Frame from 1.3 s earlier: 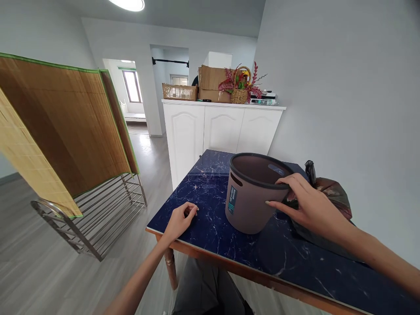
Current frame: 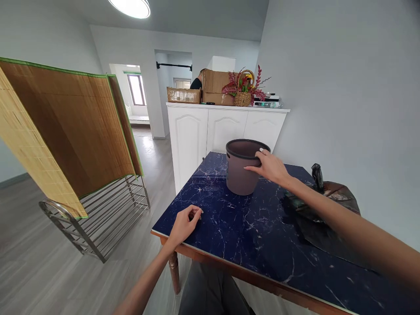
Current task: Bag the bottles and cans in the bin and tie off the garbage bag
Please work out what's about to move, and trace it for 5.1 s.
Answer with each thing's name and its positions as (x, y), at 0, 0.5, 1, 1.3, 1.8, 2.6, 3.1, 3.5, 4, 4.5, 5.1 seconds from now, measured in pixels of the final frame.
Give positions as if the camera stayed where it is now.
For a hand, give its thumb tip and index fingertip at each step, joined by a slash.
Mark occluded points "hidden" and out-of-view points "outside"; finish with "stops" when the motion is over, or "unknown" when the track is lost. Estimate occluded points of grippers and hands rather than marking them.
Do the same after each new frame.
mauve plastic trash bin: (245, 166) (262, 182) (274, 182) stops
empty black bin liner: (331, 240) (331, 240) (331, 240) (369, 251) (323, 258) (243, 243) (231, 228) (222, 228) (223, 223) (244, 246) (243, 224)
left hand: (203, 210)/(202, 215) (203, 209)/(203, 215) (204, 210)/(203, 214) (203, 209)/(202, 214) (203, 209)/(203, 215) (221, 215)/(225, 216) (230, 230)/(217, 223) (199, 208)/(193, 215) (182, 205)/(178, 202) (184, 224)/(189, 206) (252, 276)/(241, 235)
right hand: (244, 164)/(254, 161) (268, 184)/(277, 179) (301, 229)/(302, 223) (316, 236)/(311, 235) (298, 258)/(286, 251) (249, 202)/(246, 191) (226, 215)/(229, 226) (244, 213)/(246, 226) (263, 219)/(259, 230) (272, 216)/(271, 228) (258, 215)/(254, 226)

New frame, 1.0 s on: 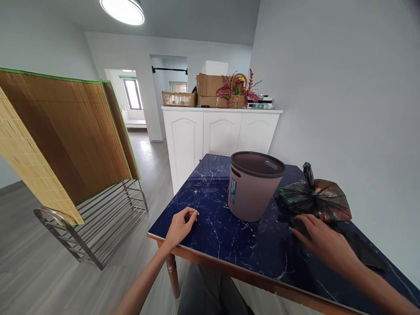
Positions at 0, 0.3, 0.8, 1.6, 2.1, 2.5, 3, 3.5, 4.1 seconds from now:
empty black bin liner: (348, 242) (348, 245) (304, 253) (220, 241) (212, 228) (206, 228) (209, 224) (227, 245) (216, 224)
left hand: (199, 212)/(198, 216) (198, 211)/(198, 216) (198, 211)/(198, 217) (213, 216)/(217, 217) (221, 230)/(209, 224) (192, 210)/(187, 217) (176, 207)/(172, 205) (179, 226)/(183, 208) (239, 272)/(229, 234)
right hand: (293, 227)/(294, 221) (308, 234)/(304, 233) (290, 256)/(280, 249) (239, 203)/(237, 192) (217, 216)/(221, 226) (234, 213)/(237, 225) (253, 218)/(250, 229) (261, 215)/(261, 226) (246, 214)/(243, 225)

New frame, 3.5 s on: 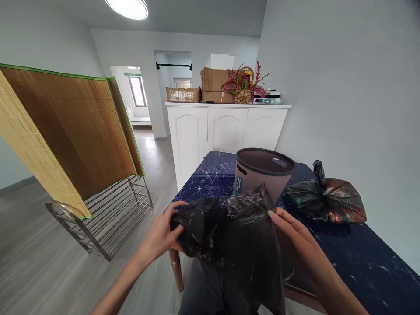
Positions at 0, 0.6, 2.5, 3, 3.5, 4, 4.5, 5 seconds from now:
empty black bin liner: (233, 245) (225, 223) (200, 275) hidden hidden hidden hidden (361, 190)
left hand: (183, 222)/(187, 205) (246, 274)/(236, 234) unknown
right hand: (269, 214)/(268, 226) (254, 213)/(250, 225) (198, 233)/(187, 217) unknown

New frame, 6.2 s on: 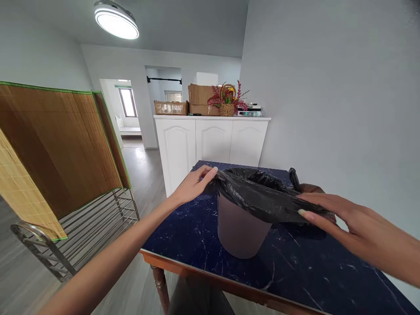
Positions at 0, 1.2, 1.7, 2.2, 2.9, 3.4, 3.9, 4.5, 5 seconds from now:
mauve plastic trash bin: (244, 220) hidden hidden (311, 256) stops
empty black bin liner: (266, 196) hidden hidden (318, 225) stops
left hand: (215, 170)/(217, 176) (180, 219)/(181, 220) (181, 221)/(182, 222) (181, 220)/(182, 222) stops

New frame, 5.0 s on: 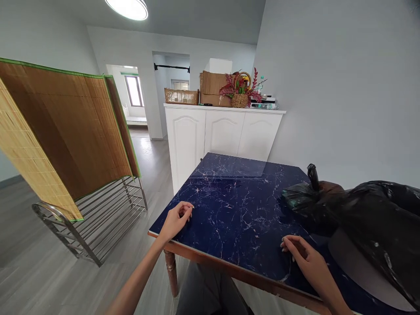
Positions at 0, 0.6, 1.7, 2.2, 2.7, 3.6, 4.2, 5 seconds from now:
filled black garbage bag: (310, 201) (308, 197) (271, 194) (235, 203) (238, 205) (240, 206) (235, 206) (232, 208)
left hand: (193, 207)/(193, 209) (193, 208)/(193, 210) (193, 209)/(193, 210) (210, 207)/(212, 205) (226, 200)/(226, 200) (219, 192)/(215, 195) (213, 184)/(215, 188) (214, 171)/(216, 167)
right hand: (285, 241)/(282, 242) (292, 201)/(301, 190) (255, 199)/(256, 194) (244, 204)/(240, 200) (244, 211)/(248, 213) (265, 191)/(267, 197) (254, 207)/(250, 210) (241, 214)/(223, 192)

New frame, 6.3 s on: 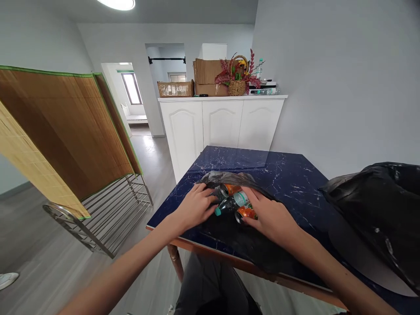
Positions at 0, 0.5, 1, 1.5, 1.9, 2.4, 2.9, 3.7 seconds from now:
filled black garbage bag: (233, 216) (228, 203) (230, 209) (225, 204) (224, 197) (225, 203) (225, 203) (221, 209)
clear bottle with teal cap: hidden (212, 200) (204, 177) (177, 150) (192, 160) stops
clear bottle with teal cap: (232, 204) (232, 204) (232, 204) (232, 204) (232, 204) (223, 204) (208, 203) (174, 178)
left hand: (217, 209)/(216, 200) (209, 206)/(203, 202) (196, 164)/(195, 157) (168, 129)/(164, 132) (192, 144)/(188, 145) (193, 151)/(185, 144) (192, 207)/(191, 182) (184, 178)/(174, 171)
right hand: (247, 217)/(239, 189) (238, 213)/(239, 197) (240, 202)/(240, 194) (246, 206)/(240, 198) (239, 212)/(230, 208) (230, 207)/(212, 201) (208, 202)/(203, 190) (221, 197)/(215, 190)

